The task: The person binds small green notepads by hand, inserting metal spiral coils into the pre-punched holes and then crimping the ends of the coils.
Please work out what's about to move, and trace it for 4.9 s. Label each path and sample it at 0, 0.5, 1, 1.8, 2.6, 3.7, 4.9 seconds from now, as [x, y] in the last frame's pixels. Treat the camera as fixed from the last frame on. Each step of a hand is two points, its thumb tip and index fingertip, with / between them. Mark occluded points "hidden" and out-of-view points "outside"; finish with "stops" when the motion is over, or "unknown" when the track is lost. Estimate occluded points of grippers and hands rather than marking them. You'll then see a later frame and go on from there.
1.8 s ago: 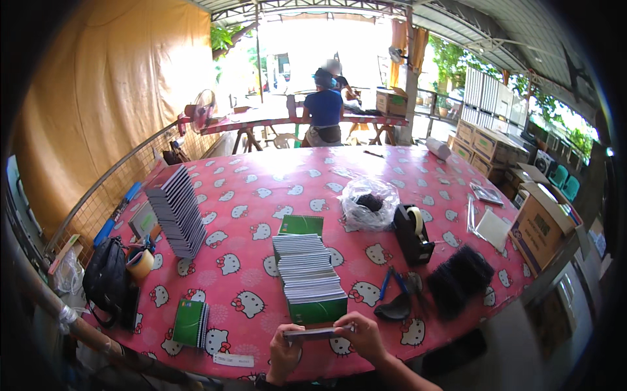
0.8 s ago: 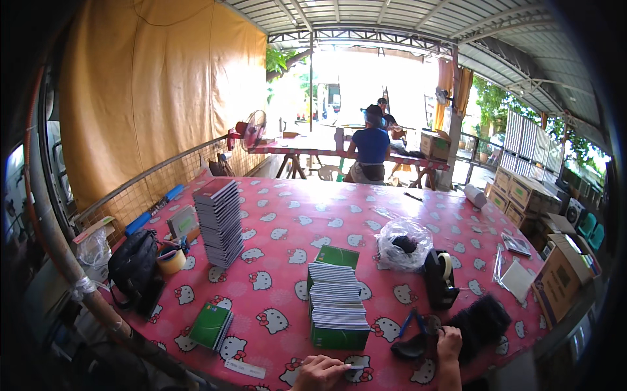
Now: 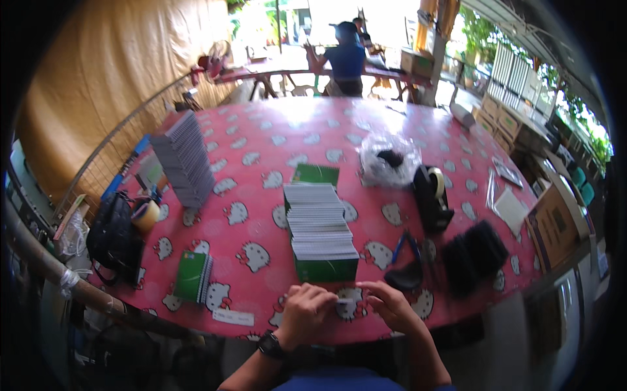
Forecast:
green notepad: [321, 302] [320, 305] [319, 305] [318, 304] [318, 317] [322, 314] [320, 321]
black rubber pad: [404, 277] [404, 277] [404, 277] [399, 280] [366, 318] [372, 293] [356, 312]
black spiral coil: [370, 299] [366, 303] [365, 307] hidden hidden [346, 321] [349, 332]
left hand: [332, 302]/[332, 297] [331, 308]/[333, 302] [331, 308]/[333, 303] [349, 318]/[347, 309] [326, 324]/[327, 319] [336, 323]/[339, 316] [327, 325]/[326, 320]
right hand: [367, 300]/[359, 282] [358, 307]/[354, 297] [360, 309]/[355, 302] [387, 293]/[409, 263] [360, 333]/[353, 315] [359, 328]/[362, 306] [359, 326]/[349, 315]

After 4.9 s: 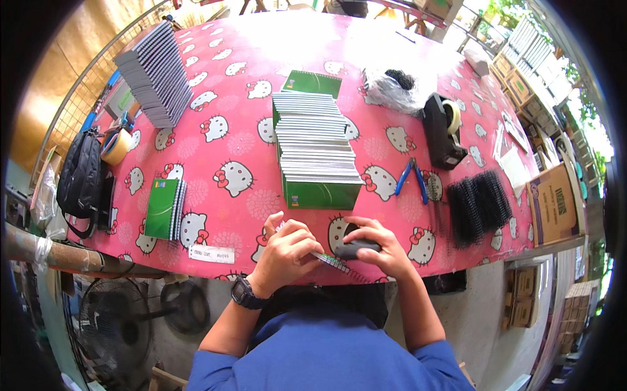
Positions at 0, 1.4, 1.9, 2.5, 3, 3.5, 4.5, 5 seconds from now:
green notepad: [312, 253] [309, 252] [334, 245] [321, 251] [309, 264] [167, 195] [161, 207] [161, 207]
green notepad: [322, 195] [322, 195] [322, 195] [322, 195] [322, 195] [322, 195] [304, 234] [302, 238]
black rubber pad: [357, 246] [323, 242] [395, 234] [402, 229] stops
black spiral coil: [345, 269] [331, 265] [344, 238] [324, 237] [310, 252] [254, 236] [175, 209] [175, 209]
left hand: [320, 258]/[319, 252] [313, 254]/[299, 237] [318, 236]/[312, 222] [320, 242]/[313, 231] [322, 252]/[317, 244] [153, 214]/[139, 207] [292, 238]/[281, 220] [308, 244]/[322, 237]
right hand: [358, 263]/[346, 248] [321, 257]/[316, 236] [390, 239]/[402, 223] [326, 241]/[328, 221] [320, 250]/[330, 240] [345, 229]/[359, 197] [324, 226]/[326, 219] [433, 201]/[439, 196]

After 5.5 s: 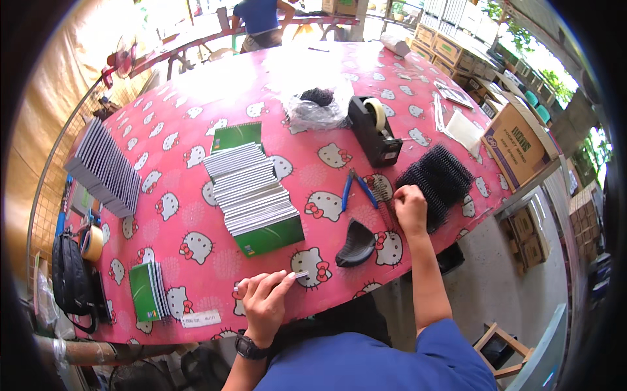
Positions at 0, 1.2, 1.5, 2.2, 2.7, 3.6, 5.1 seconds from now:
black rubber pad: [356, 245] [356, 245] [359, 247] [320, 239] hidden hidden hidden
black spiral coil: [397, 209] [309, 280] hidden hidden hidden hidden hidden
left hand: [282, 286]/[289, 276] [303, 287]/[301, 275] [319, 291]/[313, 283] [289, 299]/[290, 291] [305, 278]/[310, 276] [299, 274]/[302, 268] [288, 256]/[275, 222]
right hand: [397, 196]/[398, 194] [310, 280]/[295, 259] [342, 258]/[344, 227] [324, 251]/[330, 235] [332, 288]/[331, 277] [316, 276]/[336, 260] [309, 265]/[303, 259]

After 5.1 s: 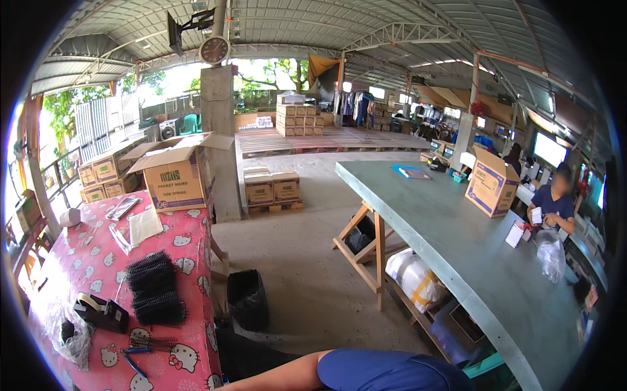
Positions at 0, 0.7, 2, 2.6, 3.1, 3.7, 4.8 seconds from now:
right hand: outside outside outside outside/[151, 390] outside outside outside

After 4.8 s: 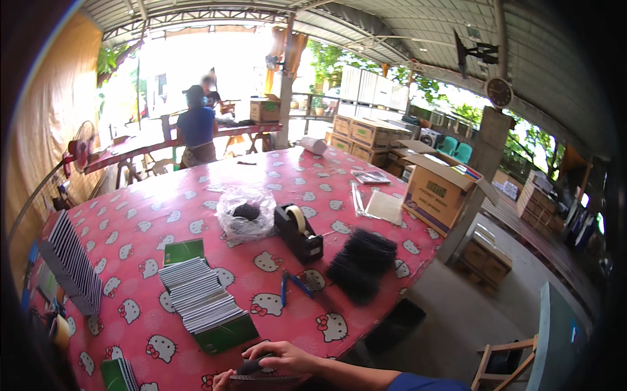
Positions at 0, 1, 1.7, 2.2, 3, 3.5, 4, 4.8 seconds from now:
green notepad: [263, 382] outside outside outside [118, 375] [117, 380] stops
green notepad: [226, 334] [226, 334] [226, 334] [226, 334] [219, 337] [226, 377] [228, 384] [230, 378]
black rubber pad: [255, 365] [266, 347] [266, 347] [264, 351] [296, 321] stops
black spiral coil: [269, 378] [250, 385] outside [188, 387] [128, 371] [129, 379] stops
left hand: [239, 377]/[235, 368] [243, 385]/[237, 383] outside/[243, 384] [105, 363]/[106, 364] [139, 389]/[103, 370] [235, 387]/[221, 374] [241, 387]/[242, 372] [247, 381]/[245, 372]
right hand: [259, 366]/[248, 361] outside/[241, 378] [248, 390]/[243, 386] [269, 367]/[255, 331] [236, 325]/[225, 313] [251, 364]/[247, 361] [248, 371]/[243, 366] [323, 291]/[319, 272]

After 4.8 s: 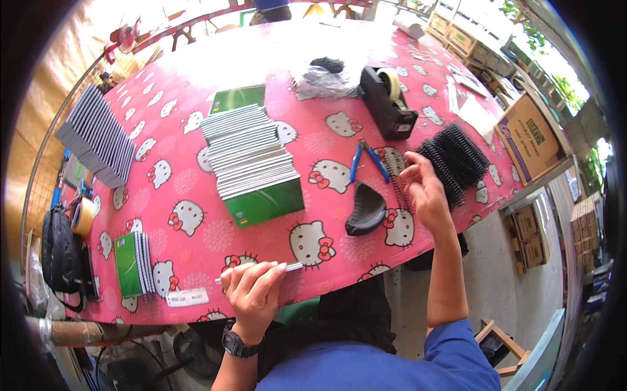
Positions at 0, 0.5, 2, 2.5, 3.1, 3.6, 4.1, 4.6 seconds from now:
black rubber pad: [365, 210] [365, 210] [365, 210] [360, 213] [307, 276] [297, 276] [313, 253] [312, 253]
black spiral coil: [404, 184] [324, 258] [310, 271] hidden hidden hidden [291, 288] [286, 285]
left hand: [280, 275]/[282, 264] [288, 272]/[287, 261] [308, 280]/[305, 266] [309, 285]/[301, 276] [287, 278]/[281, 276] [296, 285]/[278, 270] [299, 287]/[294, 278] [289, 284]/[283, 273]
right hand: [405, 182]/[407, 157] [319, 261]/[310, 249] [325, 277]/[300, 247] [363, 236]/[361, 200] [326, 280]/[302, 263] [322, 281]/[296, 266] [332, 267]/[312, 243] [333, 260]/[310, 247]

